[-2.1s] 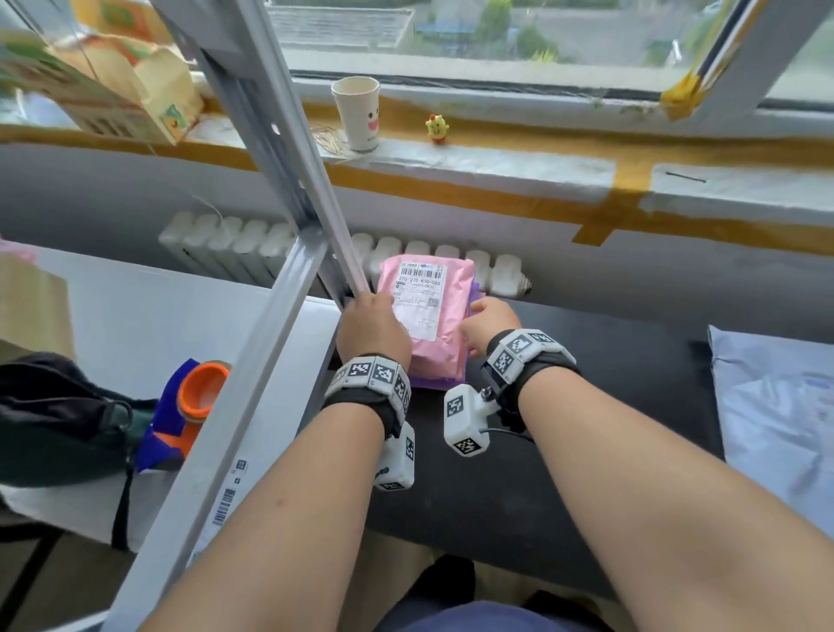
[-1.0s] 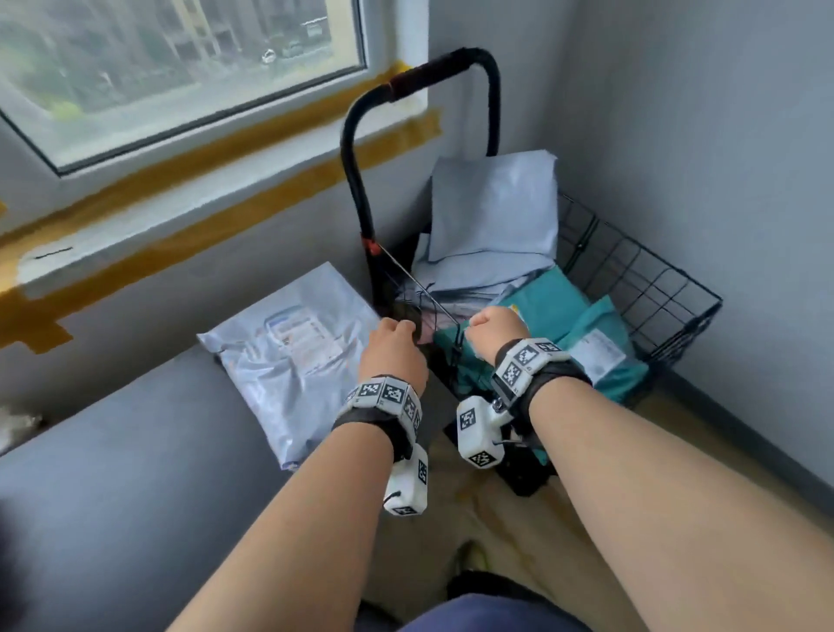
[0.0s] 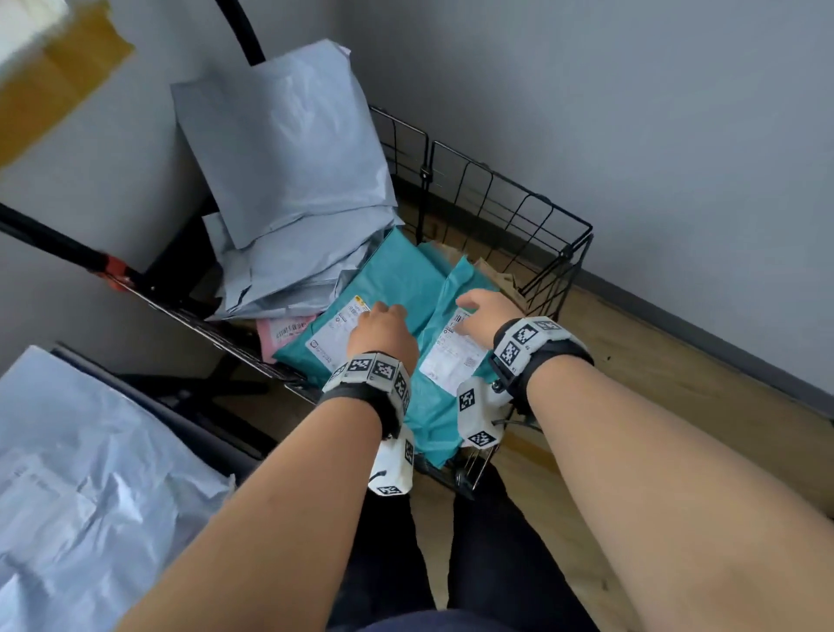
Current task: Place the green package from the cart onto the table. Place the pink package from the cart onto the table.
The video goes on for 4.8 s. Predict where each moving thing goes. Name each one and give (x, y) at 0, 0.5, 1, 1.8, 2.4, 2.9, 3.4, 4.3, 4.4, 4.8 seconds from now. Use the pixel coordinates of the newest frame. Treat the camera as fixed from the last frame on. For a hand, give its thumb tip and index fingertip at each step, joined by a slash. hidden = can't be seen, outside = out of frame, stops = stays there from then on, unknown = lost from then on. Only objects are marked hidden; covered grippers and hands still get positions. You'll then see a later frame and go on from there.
green package with white label: (451, 362) (451, 373) (425, 323) (191, 422) outside outside outside outside stops
left hand: (395, 331)/(399, 312) (383, 352)/(379, 328) (392, 335)/(364, 301) (73, 526)/(103, 494) outside outside outside outside outside outside
right hand: (460, 326)/(458, 301) (458, 327)/(447, 329) (429, 274)/(407, 283) (250, 336)/(264, 304) outside outside outside outside outside outside/(141, 590)

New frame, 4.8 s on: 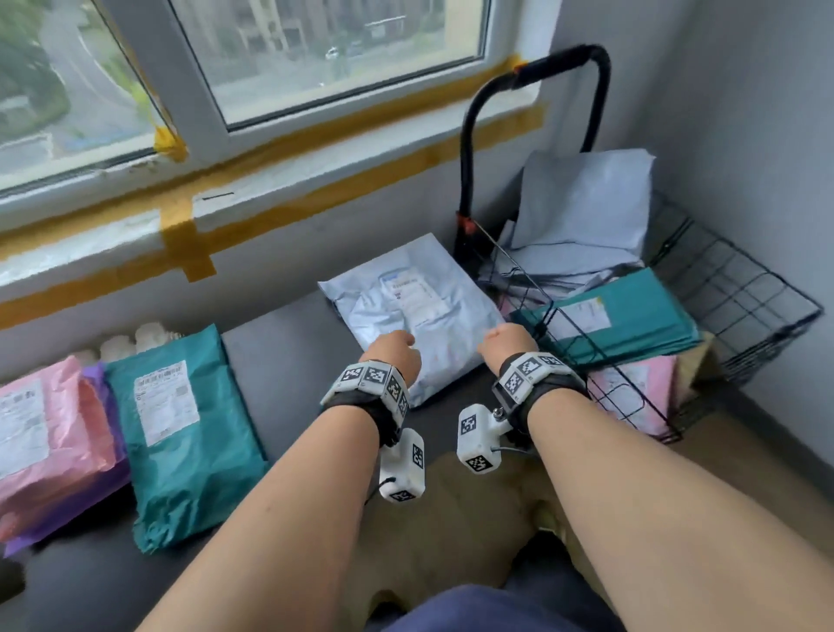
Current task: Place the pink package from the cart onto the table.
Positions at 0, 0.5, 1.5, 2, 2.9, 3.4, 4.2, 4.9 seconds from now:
green package with yellow-marked label: (610, 321) (610, 321) (617, 305) (630, 281) (449, 293) (280, 402) (190, 422) (187, 432)
left hand: (411, 348)/(410, 335) (601, 314)/(599, 307) (598, 297)/(595, 288) (613, 261)/(599, 243) (399, 292)/(406, 282) (269, 464)/(259, 464) (112, 475)/(105, 472) (119, 470)/(125, 450)
right hand: (491, 341)/(492, 342) (661, 314)/(657, 320) (660, 304)/(654, 308) (676, 242)/(657, 239) (507, 261)/(511, 266) (335, 358)/(332, 354) (225, 386)/(227, 392) (241, 385)/(246, 371)

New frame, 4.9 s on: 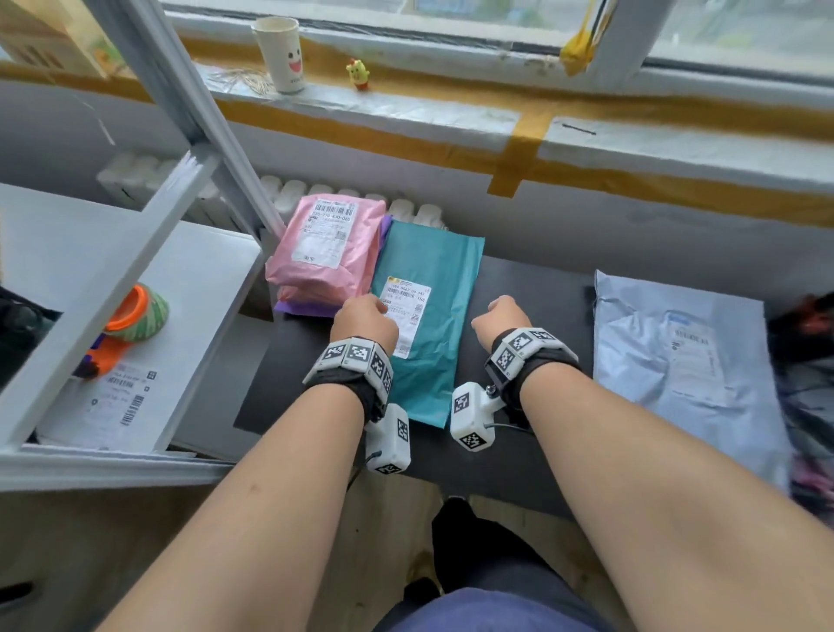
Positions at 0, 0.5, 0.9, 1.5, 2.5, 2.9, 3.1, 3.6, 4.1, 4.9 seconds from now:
slim pink package: outside outside outside outside outside outside outside (587, 481) (360, 429) (296, 365)
left hand: (373, 319)/(381, 305) (557, 376)/(563, 361) (823, 491)/(821, 468) outside outside outside outside (557, 482)/(536, 478) (320, 429)/(319, 433) (264, 376)/(268, 356)
right hand: (485, 320)/(491, 309) (681, 432)/(673, 430) outside outside outside outside outside (639, 453)/(640, 447) (373, 433)/(373, 420) (323, 364)/(320, 361)

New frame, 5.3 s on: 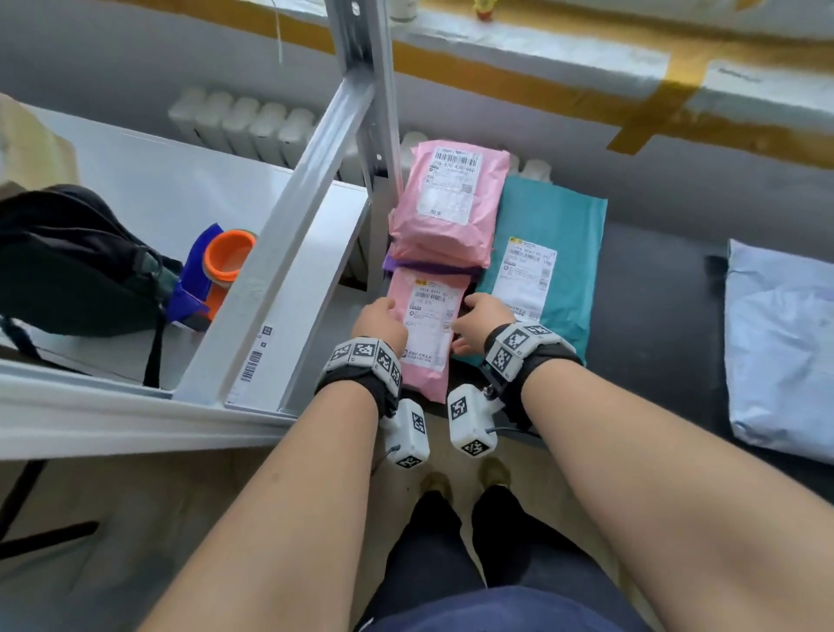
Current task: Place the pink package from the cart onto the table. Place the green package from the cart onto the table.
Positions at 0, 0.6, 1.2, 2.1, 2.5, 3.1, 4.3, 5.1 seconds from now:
slim pink package: (426, 326) (441, 345) stops
wide pink package: outside outside outside outside outside outside outside (519, 229)
left hand: (390, 319)/(390, 298) (623, 319)/(624, 296) outside outside outside outside outside (473, 234)/(470, 222)
right hand: (458, 324)/(454, 318) (702, 363)/(681, 369) outside outside outside outside outside (572, 241)/(573, 247)

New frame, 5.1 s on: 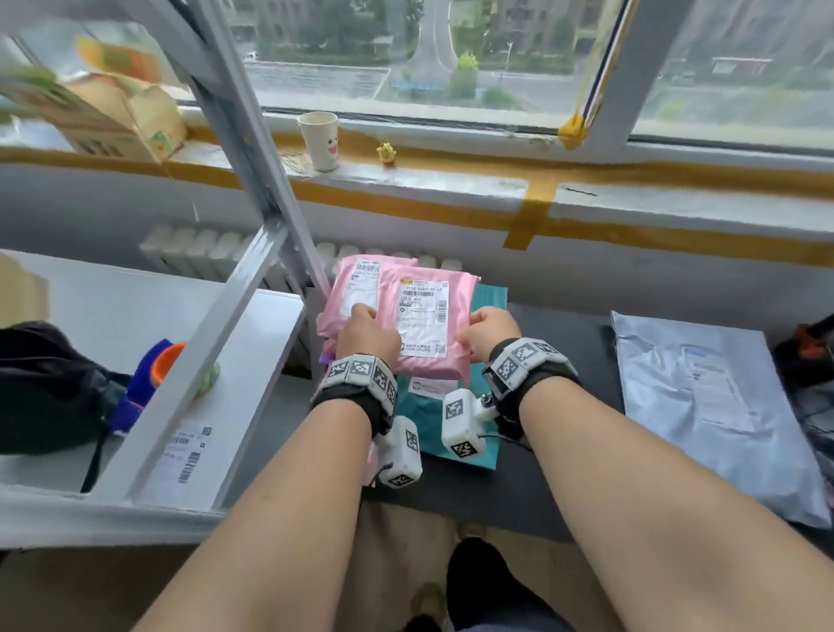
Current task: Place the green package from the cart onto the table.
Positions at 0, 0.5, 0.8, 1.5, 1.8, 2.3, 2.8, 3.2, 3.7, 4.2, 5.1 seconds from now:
wide pink package: (425, 321) (366, 299) (370, 302) (356, 290) stops
left hand: (376, 330)/(375, 321) (334, 320)/(332, 292) (337, 319)/(334, 306) (569, 352)/(569, 325) (754, 432)/(750, 400) outside outside outside outside outside outside
right hand: (460, 329)/(458, 334) (397, 297)/(392, 300) (404, 304)/(403, 302) (660, 393)/(663, 403) outside outside outside outside outside outside outside

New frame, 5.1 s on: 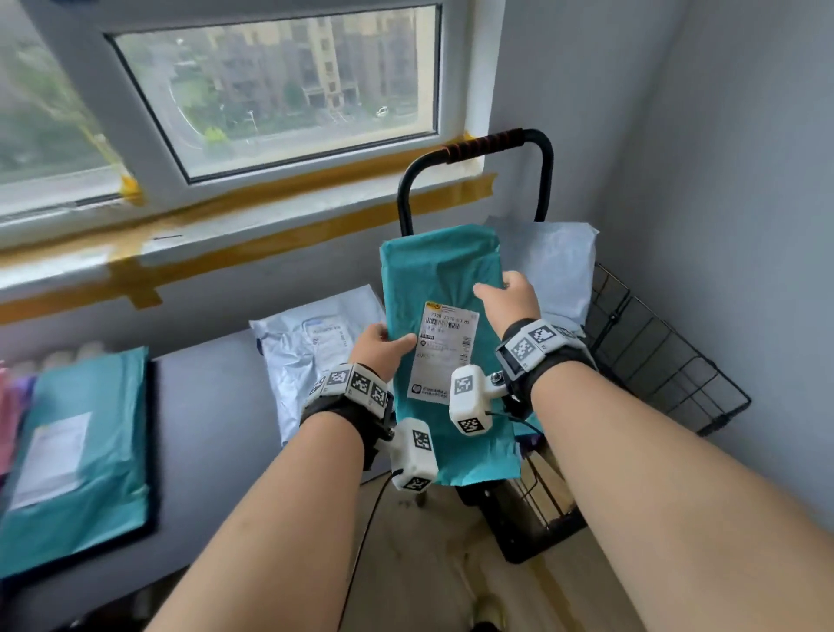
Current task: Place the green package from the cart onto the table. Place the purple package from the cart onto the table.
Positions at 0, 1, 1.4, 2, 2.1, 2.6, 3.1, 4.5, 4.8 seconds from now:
green package with slanted label: (450, 349) (127, 429) (100, 433) (92, 440) (92, 440) (92, 440) (92, 440) hidden hidden
small green package: (528, 425) (528, 425) (528, 425) (528, 425) (528, 425) (528, 425) (528, 425) (556, 391) (562, 376)
left hand: (419, 337)/(409, 340) (36, 450)/(6, 445) outside outside outside (164, 421)/(175, 389) (413, 387)/(423, 364) (547, 359)/(554, 357) (545, 344)/(551, 346)
right hand: (481, 285)/(489, 286) (147, 438)/(162, 430) (122, 431)/(128, 426) (120, 416)/(117, 414) (121, 413)/(118, 413) (268, 411)/(270, 405) (495, 416)/(498, 410) (595, 396)/(595, 398) (603, 376)/(586, 374)

